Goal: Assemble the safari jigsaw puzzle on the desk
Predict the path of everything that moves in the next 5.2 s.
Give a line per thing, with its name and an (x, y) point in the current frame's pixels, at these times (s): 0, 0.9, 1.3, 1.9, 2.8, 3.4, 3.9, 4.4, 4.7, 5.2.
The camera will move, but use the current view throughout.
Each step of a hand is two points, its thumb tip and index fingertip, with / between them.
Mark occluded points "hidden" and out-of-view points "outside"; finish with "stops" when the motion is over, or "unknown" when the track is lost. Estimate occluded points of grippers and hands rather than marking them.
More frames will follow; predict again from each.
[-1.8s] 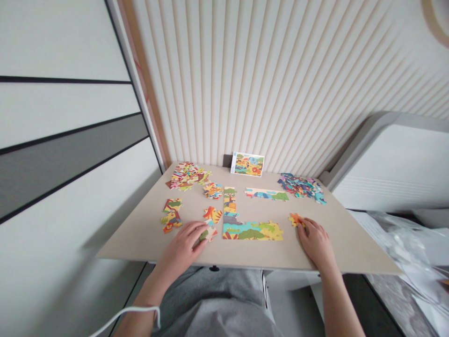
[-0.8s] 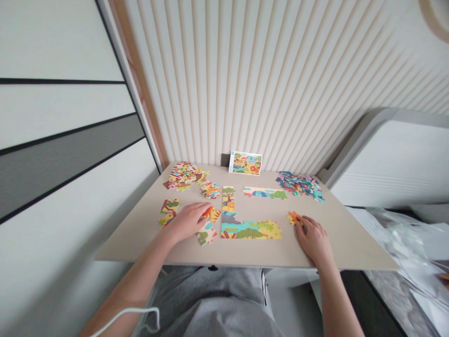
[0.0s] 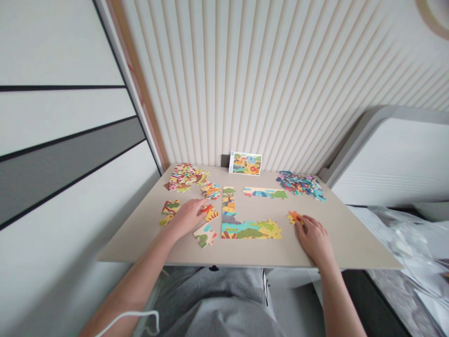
yellow puzzle section with orange leaves: (209, 213) (223, 212) (263, 241) (286, 228) stops
small orange corner puzzle piece: (295, 218) (295, 218) (295, 218) (295, 218) (295, 218) (298, 221) (299, 228) (299, 229) (299, 230) (302, 231)
left hand: (204, 212)/(210, 202) (216, 208)/(217, 199) (254, 235)/(260, 228) (244, 244)/(250, 241) (244, 244)/(249, 241) (244, 247)/(248, 245) (244, 247)/(247, 246) (244, 247)/(248, 246) (244, 246)/(248, 245) (207, 248)/(211, 232)
right hand: (299, 224)/(298, 218) (301, 223)/(299, 216) (273, 242)/(268, 234) (294, 230)/(292, 226) (290, 234)/(282, 228) (299, 228)/(299, 221) (304, 238)/(297, 231) (304, 241)/(293, 233) (303, 241)/(293, 233) (308, 236)/(302, 229)

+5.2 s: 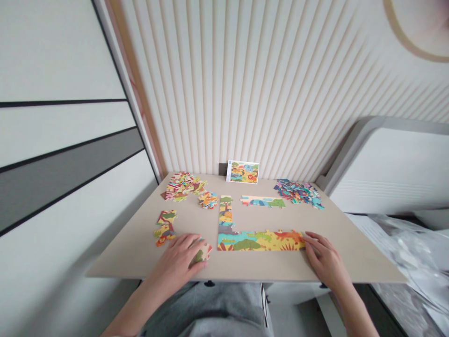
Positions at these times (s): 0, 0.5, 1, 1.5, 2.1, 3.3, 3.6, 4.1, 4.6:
cream and green puzzle section: (201, 253) (222, 234) (239, 197) (235, 200) (232, 198) (236, 200) stops
left hand: (203, 260)/(207, 242) (219, 242)/(228, 223) (235, 204)/(237, 195) (231, 206)/(233, 205) stops
right hand: (307, 247)/(301, 238) (269, 239)/(262, 233) (242, 195)/(242, 190) (239, 196)/(241, 191) (236, 198)/(236, 198) (250, 203)/(247, 198) (250, 204)/(246, 200) stops

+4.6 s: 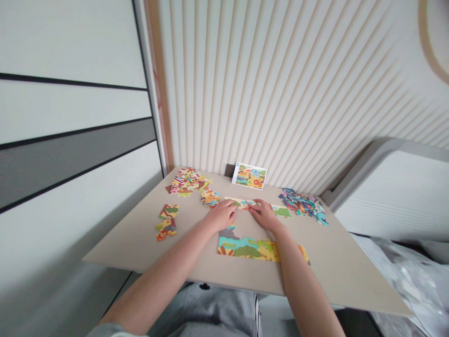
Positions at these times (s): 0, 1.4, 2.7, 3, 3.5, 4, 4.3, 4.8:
right hand: (251, 209)/(248, 206) (261, 210)/(258, 204) (271, 211)/(271, 205) (269, 212)/(270, 206) (271, 212)/(271, 206) (269, 211)/(268, 207) stops

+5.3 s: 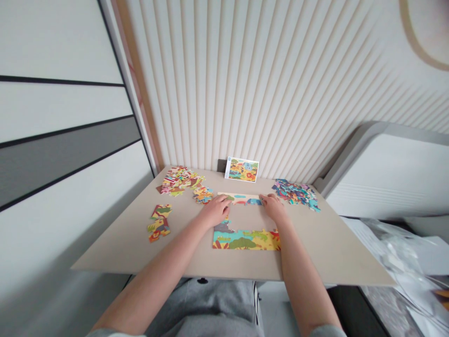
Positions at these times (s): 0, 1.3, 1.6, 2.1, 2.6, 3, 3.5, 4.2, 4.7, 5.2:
right hand: (265, 201)/(260, 197) (265, 200)/(261, 196) (266, 200)/(262, 197) (264, 200)/(262, 197) (264, 201)/(261, 197) (273, 200)/(269, 195) (277, 203)/(275, 201) (280, 207)/(272, 204) (281, 208)/(275, 201) (283, 208)/(280, 200)

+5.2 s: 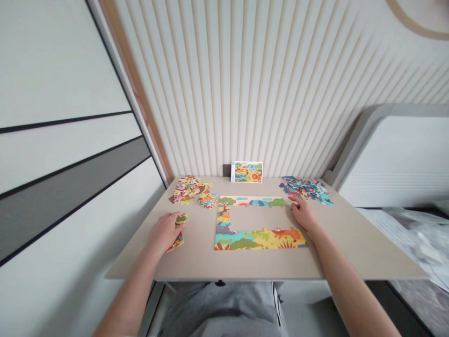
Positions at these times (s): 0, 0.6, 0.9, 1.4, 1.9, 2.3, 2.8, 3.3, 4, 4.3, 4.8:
puzzle section with brown tree branches: (180, 219) (188, 217) (218, 215) (248, 226) (284, 208) (288, 210) (290, 210) (285, 214) (295, 219) (293, 220) (290, 222)
left hand: (183, 223)/(181, 214) (188, 222)/(188, 206) (214, 223)/(214, 207) (245, 237)/(247, 220) (231, 242)/(237, 235) stops
right hand: (293, 205)/(288, 198) (292, 204)/(288, 198) (281, 203)/(276, 199) (250, 226)/(246, 227) (289, 208)/(284, 201) (291, 208)/(290, 198) (295, 204)/(292, 198) (291, 211)/(287, 209) (299, 211)/(295, 214) stops

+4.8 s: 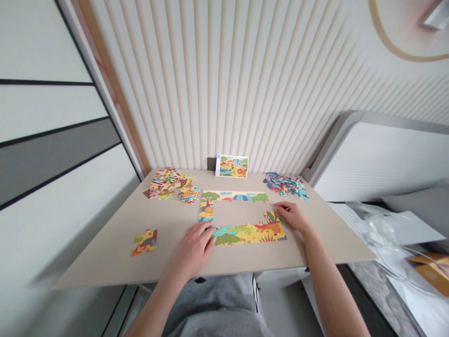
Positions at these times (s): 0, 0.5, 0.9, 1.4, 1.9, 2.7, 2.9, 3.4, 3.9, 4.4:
puzzle section with brown tree branches: (272, 216) (271, 216) (273, 213) (274, 208) (277, 206) (268, 210) (268, 208) (265, 206) stops
right hand: (277, 208)/(274, 206) (273, 218)/(271, 212) (275, 211)/(274, 206) (279, 207)/(276, 196) (282, 202)/(281, 193) (269, 216)/(267, 202) (269, 214)/(268, 200) (269, 212)/(268, 200) (269, 211)/(264, 205) (270, 209)/(264, 203)

